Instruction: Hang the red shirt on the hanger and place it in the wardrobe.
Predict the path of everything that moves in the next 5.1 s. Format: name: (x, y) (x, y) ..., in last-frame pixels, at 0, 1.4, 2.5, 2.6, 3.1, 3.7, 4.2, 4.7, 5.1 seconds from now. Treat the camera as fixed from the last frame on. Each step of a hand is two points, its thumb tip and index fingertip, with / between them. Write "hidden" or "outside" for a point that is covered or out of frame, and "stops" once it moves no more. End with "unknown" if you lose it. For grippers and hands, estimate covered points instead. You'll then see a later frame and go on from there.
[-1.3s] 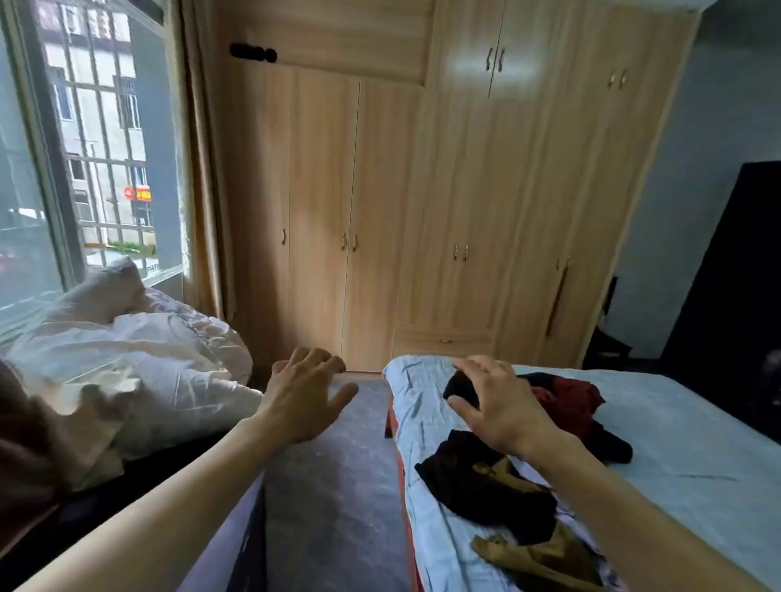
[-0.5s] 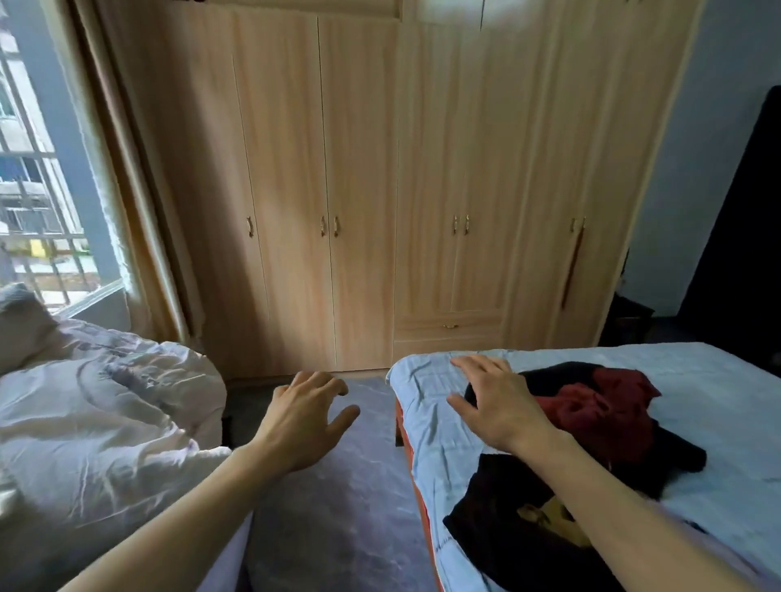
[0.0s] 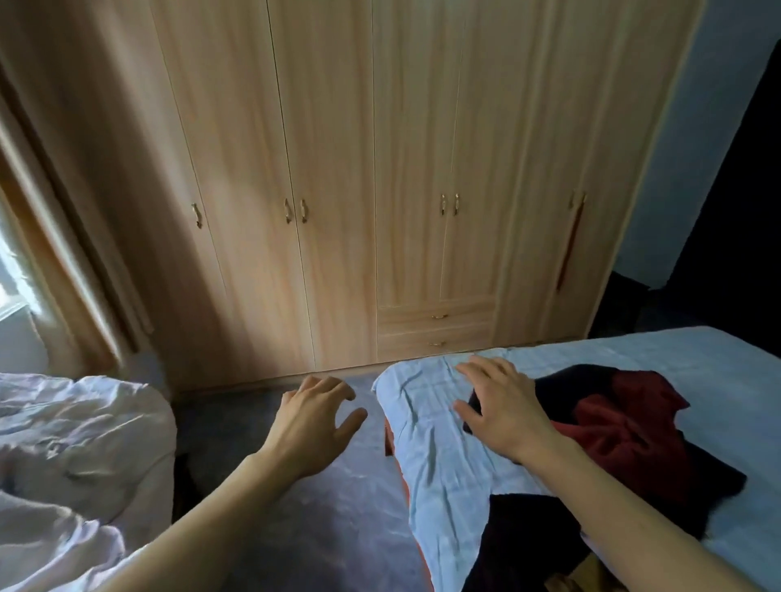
red shirt with black dashes on a red hanger: (632, 433) (632, 433) (632, 433) (632, 433) (632, 433) (632, 433) (632, 433) (611, 443) (628, 433)
left hand: (370, 408)/(359, 393) (447, 269)/(452, 271) (537, 296)/(552, 295) (542, 297)/(557, 296) (587, 327)/(602, 330) (660, 409)/(675, 415) (650, 460)/(688, 475) (633, 464)/(666, 478) (644, 458)/(695, 455)
right hand: (453, 395)/(457, 360) (485, 281)/(498, 274) (550, 318)/(580, 335) (553, 315)/(586, 334) (627, 355)/(646, 378) (670, 446)/(692, 462) (624, 452)/(648, 474) (621, 474)/(643, 498) (661, 480)/(685, 479)

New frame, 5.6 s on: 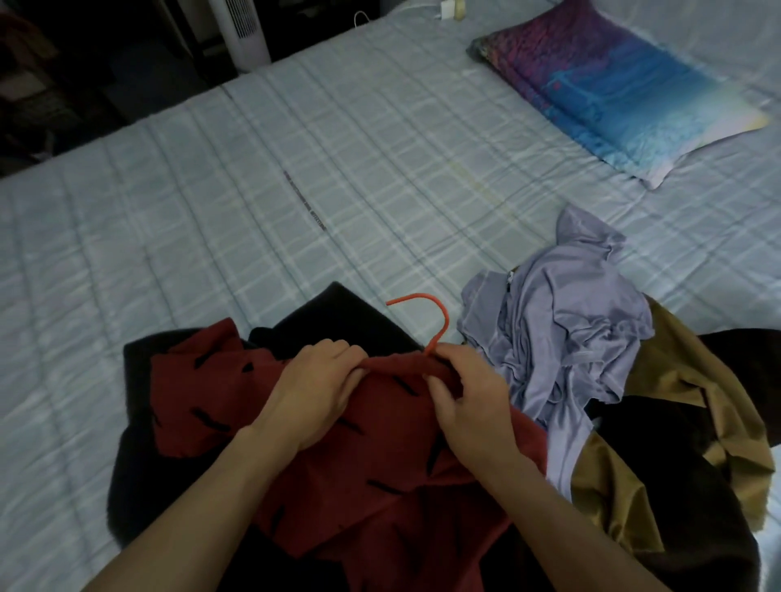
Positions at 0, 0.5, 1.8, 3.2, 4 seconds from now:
red shirt with black dashes on a red hanger: (378, 470) outside hidden hidden hidden
left hand: (367, 366)/(365, 371) (192, 512)/(217, 478) unknown
right hand: (432, 374)/(431, 349) (410, 449)/(451, 460) unknown

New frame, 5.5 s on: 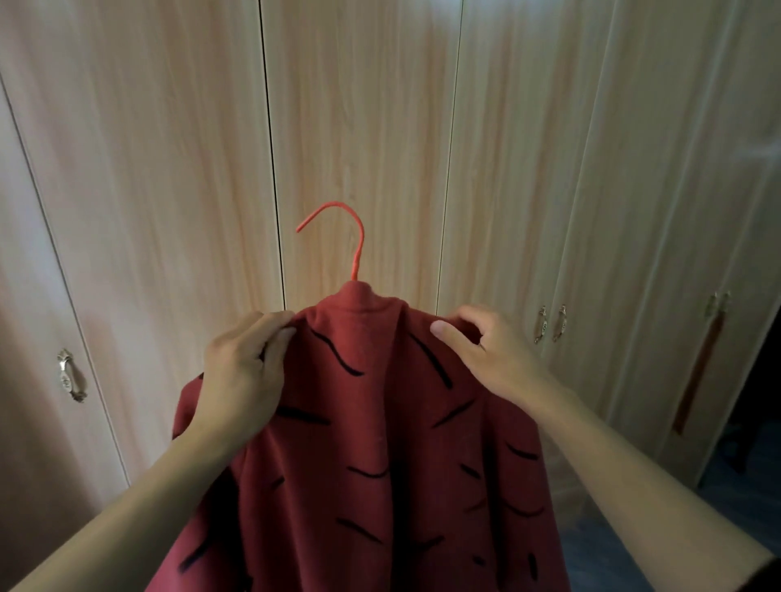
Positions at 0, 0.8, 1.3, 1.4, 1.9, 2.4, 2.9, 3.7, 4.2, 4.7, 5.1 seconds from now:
red shirt with black dashes on a red hanger: (372, 458) (387, 447) (394, 457) (399, 458) (392, 451) (399, 461) (383, 475) (350, 476) (262, 463) (241, 423) (281, 371)
left hand: (283, 327)/(295, 318) (281, 324)/(293, 315) (309, 336)/(318, 332) (314, 338)/(324, 332) (316, 339)/(325, 330) (317, 354)/(327, 347) (338, 359)/(347, 357) (260, 366)/(276, 362) (159, 372)/(174, 362) (140, 348)/(153, 338) (206, 317)/(211, 315)
right hand: (434, 322)/(450, 341) (512, 382)/(524, 388) (520, 346)/(509, 351) (503, 348)/(490, 352) (499, 345)/(483, 348) (460, 340)/(447, 338) (449, 380)/(432, 362) (435, 348)/(427, 332) (335, 338)/(320, 325) (316, 309)/(302, 297) (328, 294)/(324, 289)

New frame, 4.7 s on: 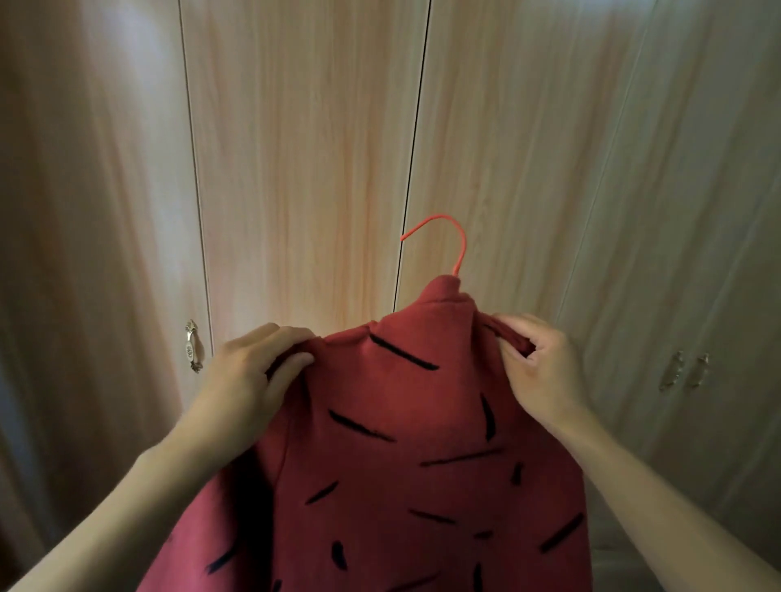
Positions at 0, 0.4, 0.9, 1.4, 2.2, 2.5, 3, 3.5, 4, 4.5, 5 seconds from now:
red shirt with black dashes on a red hanger: (403, 458) (424, 393) (413, 388) (343, 398) (334, 383) (329, 390) (306, 403) (313, 442) (368, 559) outside outside
light wood wardrobe door, hinged on its right: (506, 201) (506, 201) (506, 201) (506, 201) (506, 201) (458, 269) (458, 270) (502, 284) (587, 309) (642, 313) (666, 301)
left hand: (308, 353)/(317, 342) (356, 322)/(355, 318) (386, 327)/(384, 334) (313, 346)/(316, 351) (300, 339)/(303, 341) (299, 352)/(302, 351) (280, 364)/(282, 364) (292, 393)/(292, 395) (329, 463)/(332, 471) (408, 476)/(411, 486) (423, 461)/(427, 472)
right hand: (485, 334)/(475, 318) (476, 311)/(472, 305) (436, 339)/(432, 336) (381, 357)/(377, 356) (389, 335)/(393, 331) (379, 353)/(395, 338) (367, 357)/(387, 330) (414, 402)/(415, 375) (522, 466)/(529, 436) (616, 497)/(655, 458) (613, 487)/(649, 452)

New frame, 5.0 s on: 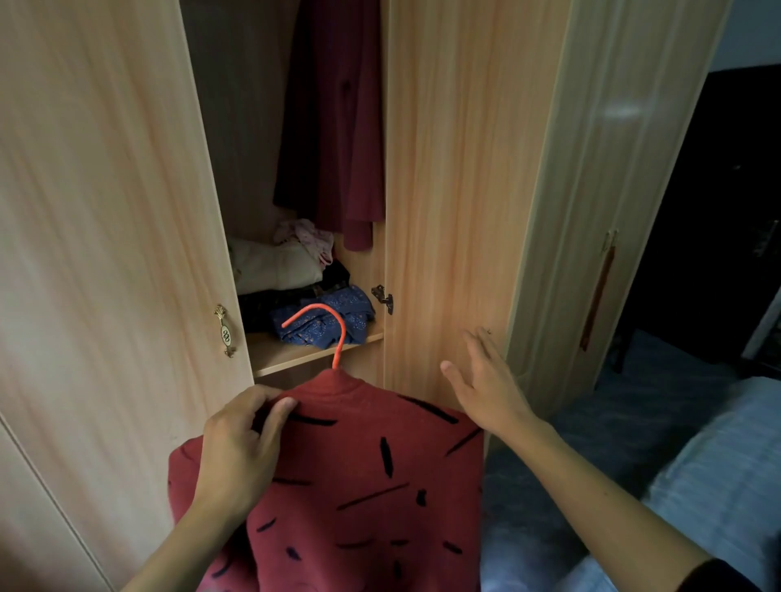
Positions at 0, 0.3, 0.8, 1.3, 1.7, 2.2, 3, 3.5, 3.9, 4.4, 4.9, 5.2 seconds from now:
red shirt with black dashes on a red hanger: (348, 488) (328, 475) (264, 394) (257, 354) (277, 329) (291, 323) (239, 438) (116, 519) (37, 580) outside (131, 524) (183, 393)
light wood wardrobe door, hinged on its left: (104, 250) (104, 250) (104, 250) (104, 250) (104, 250) (45, 182) outside outside outside outside stops
left hand: (289, 401)/(294, 408) (267, 380)/(271, 386) (229, 328)/(231, 336) (246, 297)/(248, 303) (238, 254)/(234, 248) (236, 242)/(233, 223) (143, 311)/(157, 282) outside outside outside outside/(4, 390) (41, 291)/(58, 279)
right hand: (444, 360)/(464, 326) (367, 373)/(370, 372) (301, 320)/(307, 330) (290, 298)/(298, 308) (308, 267)/(312, 274) (320, 268)/(321, 271) (285, 330)/(286, 335) (188, 350)/(195, 360) (123, 375)/(138, 383) (106, 394)/(128, 409) (182, 342)/(192, 348) (255, 263)/(259, 263)

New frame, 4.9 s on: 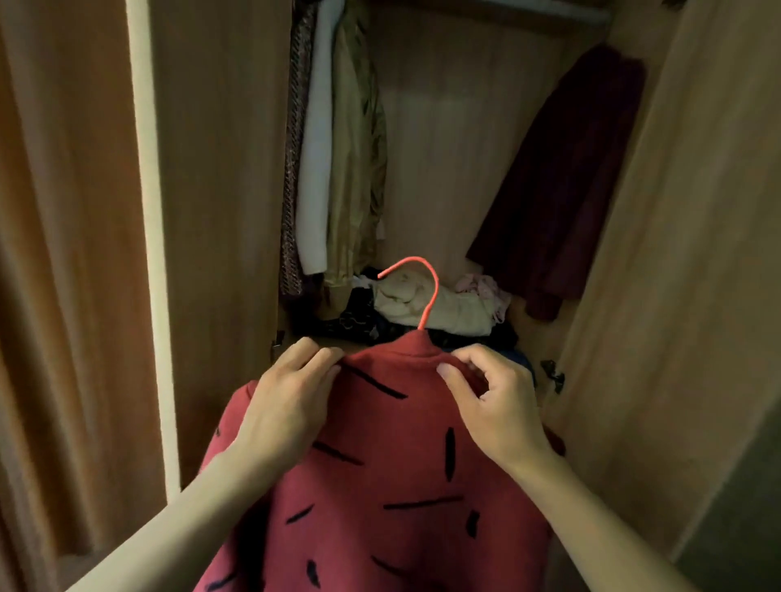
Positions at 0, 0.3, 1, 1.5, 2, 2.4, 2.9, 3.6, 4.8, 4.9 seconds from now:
red shirt with black dashes on a red hanger: (384, 476) (427, 400) (470, 279) (466, 206) (480, 173) (495, 156) (524, 114) (559, 124) (551, 164) (555, 169)
left hand: (334, 359)/(340, 355) (374, 303)/(378, 297) (437, 196)/(438, 191) (439, 134)/(441, 127) (456, 109)/(463, 105) (468, 101)/(479, 100) (499, 57)/(516, 42) (540, 77)/(551, 65) (527, 167)/(506, 160) (531, 179)/(512, 174)
right hand: (442, 363)/(446, 370) (498, 320)/(501, 321) (538, 213)/(544, 211) (534, 149)/(536, 145) (538, 123)/(538, 120) (549, 107)/(547, 106) (577, 55)/(574, 53) (594, 47)/(591, 45) (546, 190)/(565, 155) (549, 196)/(566, 161)

